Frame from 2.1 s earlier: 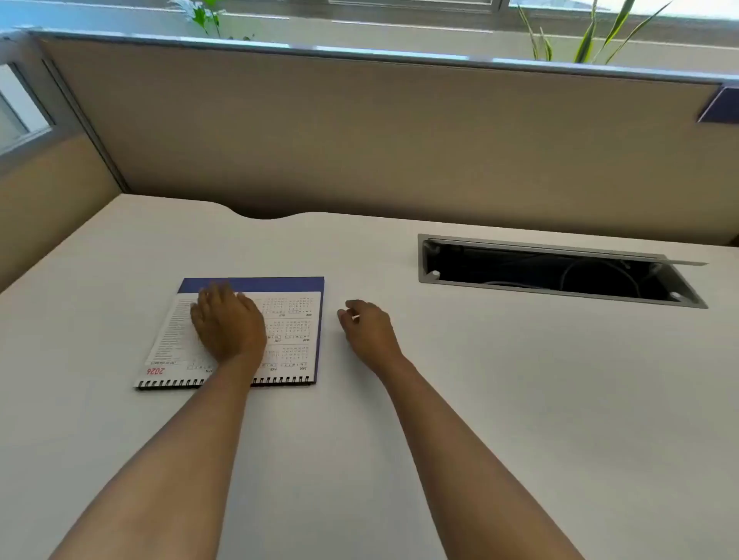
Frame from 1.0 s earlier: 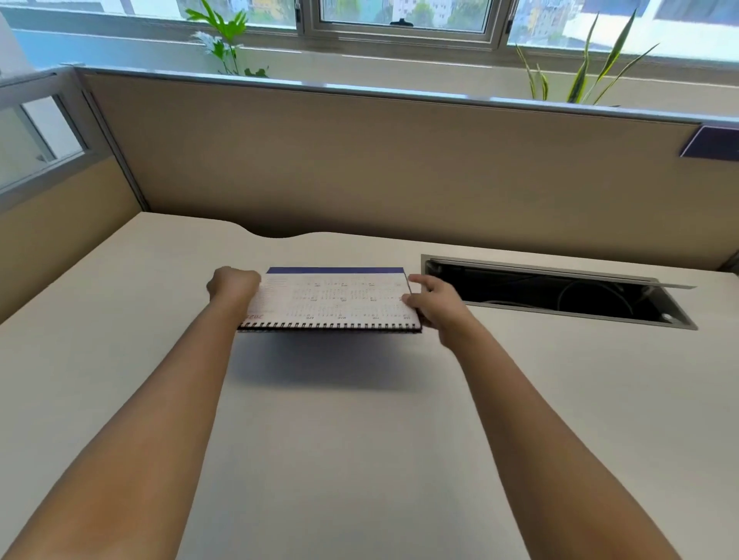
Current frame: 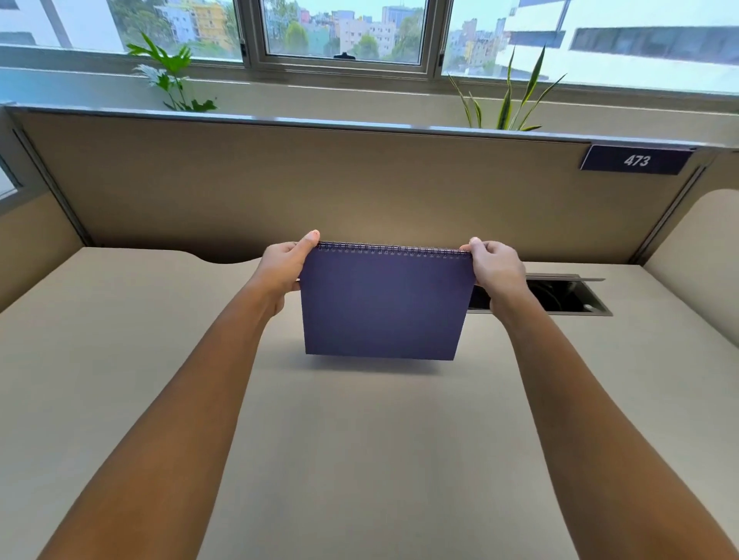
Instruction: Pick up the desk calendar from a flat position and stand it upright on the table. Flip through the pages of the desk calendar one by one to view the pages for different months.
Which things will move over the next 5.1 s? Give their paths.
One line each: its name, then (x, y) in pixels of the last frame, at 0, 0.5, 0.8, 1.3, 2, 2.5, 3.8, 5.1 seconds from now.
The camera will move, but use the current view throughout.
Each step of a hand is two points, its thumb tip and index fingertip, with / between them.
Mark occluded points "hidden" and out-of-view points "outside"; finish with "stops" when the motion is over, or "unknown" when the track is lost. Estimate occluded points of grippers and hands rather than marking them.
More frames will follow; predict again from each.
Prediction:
spiral-bound desk calendar: (385, 304) (397, 325) (402, 325) (403, 330) (405, 330) (404, 330) (406, 328) (409, 334)
left hand: (316, 231)/(325, 252) (330, 250)/(334, 266) (336, 257)/(345, 269) (342, 271)/(344, 287) (344, 270)/(342, 295) (340, 264)/(335, 286) (323, 266)/(334, 270) (338, 279)/(339, 275)
right hand: (475, 239)/(459, 252) (480, 252)/(476, 271) (486, 268)/(481, 279) (484, 272)/(478, 290) (464, 281)/(475, 280) (470, 267)/(477, 258) (509, 243)/(492, 242) (464, 280)/(476, 289)

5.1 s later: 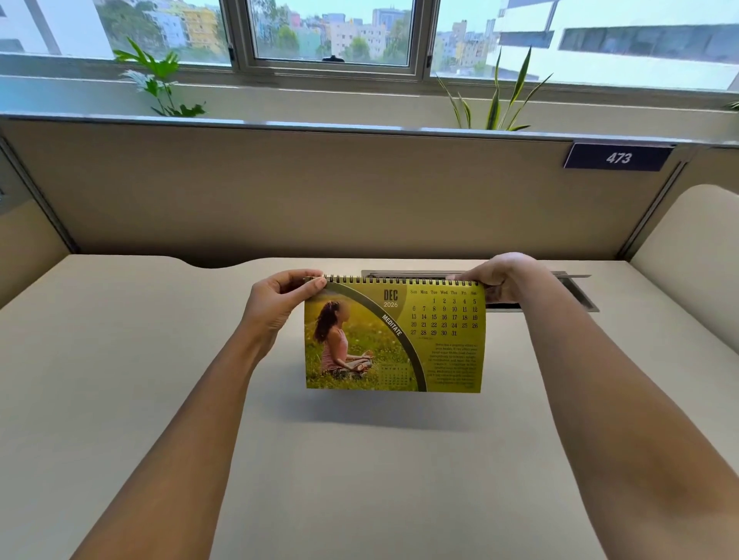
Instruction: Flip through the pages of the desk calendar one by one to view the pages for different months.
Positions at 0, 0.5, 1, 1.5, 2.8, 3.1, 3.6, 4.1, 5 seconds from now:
left hand: (321, 281)/(322, 277) (321, 281)/(307, 257) (318, 283)/(318, 270) (305, 285)/(320, 281) (326, 282)/(315, 276) (323, 285)/(311, 273) (320, 287)/(313, 274) (321, 286)/(314, 275) (311, 293)/(313, 277)
right hand: (448, 279)/(460, 287) (461, 247)/(457, 245) (497, 232)/(462, 259) (459, 262)/(457, 289) (476, 290)/(459, 293) (459, 284)/(456, 284) (456, 286)/(463, 287) (456, 266)/(458, 262) (493, 237)/(473, 273)

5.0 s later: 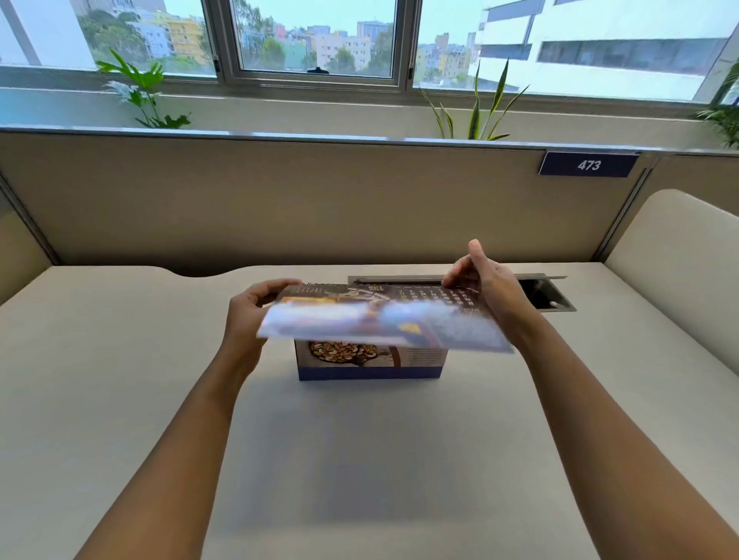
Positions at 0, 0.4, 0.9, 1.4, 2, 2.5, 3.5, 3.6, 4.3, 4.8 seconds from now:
left hand: (297, 298)/(298, 282) (293, 295)/(295, 281) (289, 293)/(293, 283) (286, 288)/(295, 285) (286, 289)/(293, 286) (285, 286)/(290, 279) (300, 287)/(299, 285) stops
right hand: (469, 241)/(451, 276) (445, 254)/(443, 276) (447, 285)/(442, 310) (453, 312)/(445, 310) (430, 283)/(437, 276) (481, 222)/(447, 227) (436, 286)/(438, 302) (439, 299)/(439, 308) (425, 289)/(430, 296) (445, 241)/(446, 242)

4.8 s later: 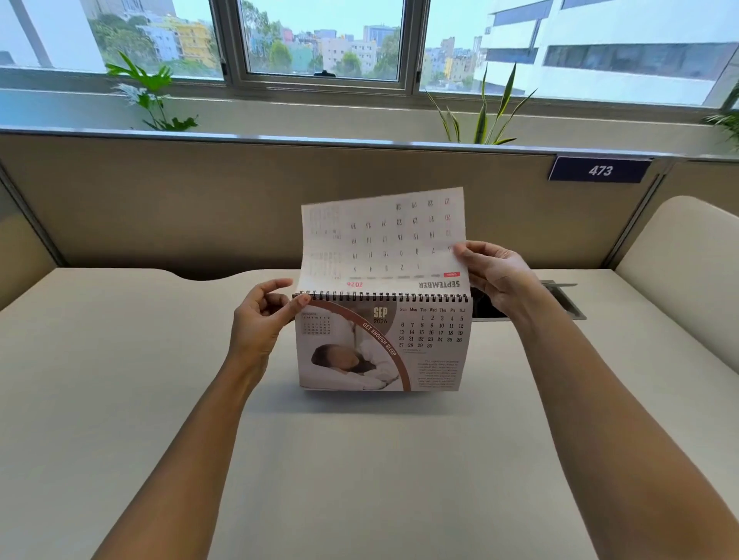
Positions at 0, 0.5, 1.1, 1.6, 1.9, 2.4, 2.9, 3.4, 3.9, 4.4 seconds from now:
spiral-bound desk calendar: (382, 343) (381, 345) (380, 349) (381, 347) (382, 348) (382, 348) (387, 356) (389, 350) (389, 353) (390, 360)
left hand: (302, 296)/(294, 284) (298, 302)/(300, 293) (295, 307)/(300, 292) (290, 298)/(301, 291) (290, 299)/(300, 291) (290, 300)/(299, 292) (296, 301)/(304, 293) (301, 303)/(305, 293) (274, 292)/(296, 294) (295, 295)/(303, 294)
right hand: (454, 248)/(456, 249) (481, 293)/(467, 291) (486, 318)/(464, 313) (450, 291)/(456, 313) (442, 299)/(453, 311) (449, 303)/(449, 302) (436, 304)/(444, 307) (444, 274)/(450, 270) (505, 228)/(465, 231) (449, 310)/(443, 302)

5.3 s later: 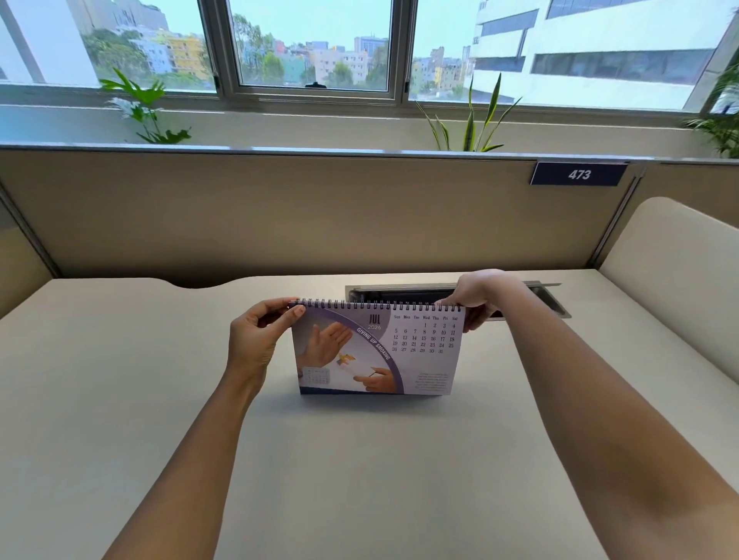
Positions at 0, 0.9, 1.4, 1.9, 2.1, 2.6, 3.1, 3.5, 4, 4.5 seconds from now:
left hand: (295, 308)/(294, 298) (294, 308)/(294, 299) (295, 309)/(293, 299) (294, 307)/(288, 295) (278, 300)/(292, 300) (288, 293)/(295, 303) (293, 309)/(287, 305) (277, 298)/(292, 311) (292, 296)/(307, 313) (294, 298)/(300, 320)
right hand: (435, 301)/(451, 323) (453, 323)/(450, 321) (429, 299)/(432, 304) (477, 241)/(445, 259) (491, 238)/(444, 257) (436, 309)/(441, 307) (449, 321)/(451, 306) (473, 303)/(457, 323) (456, 296)/(435, 320) (455, 293)/(432, 313)

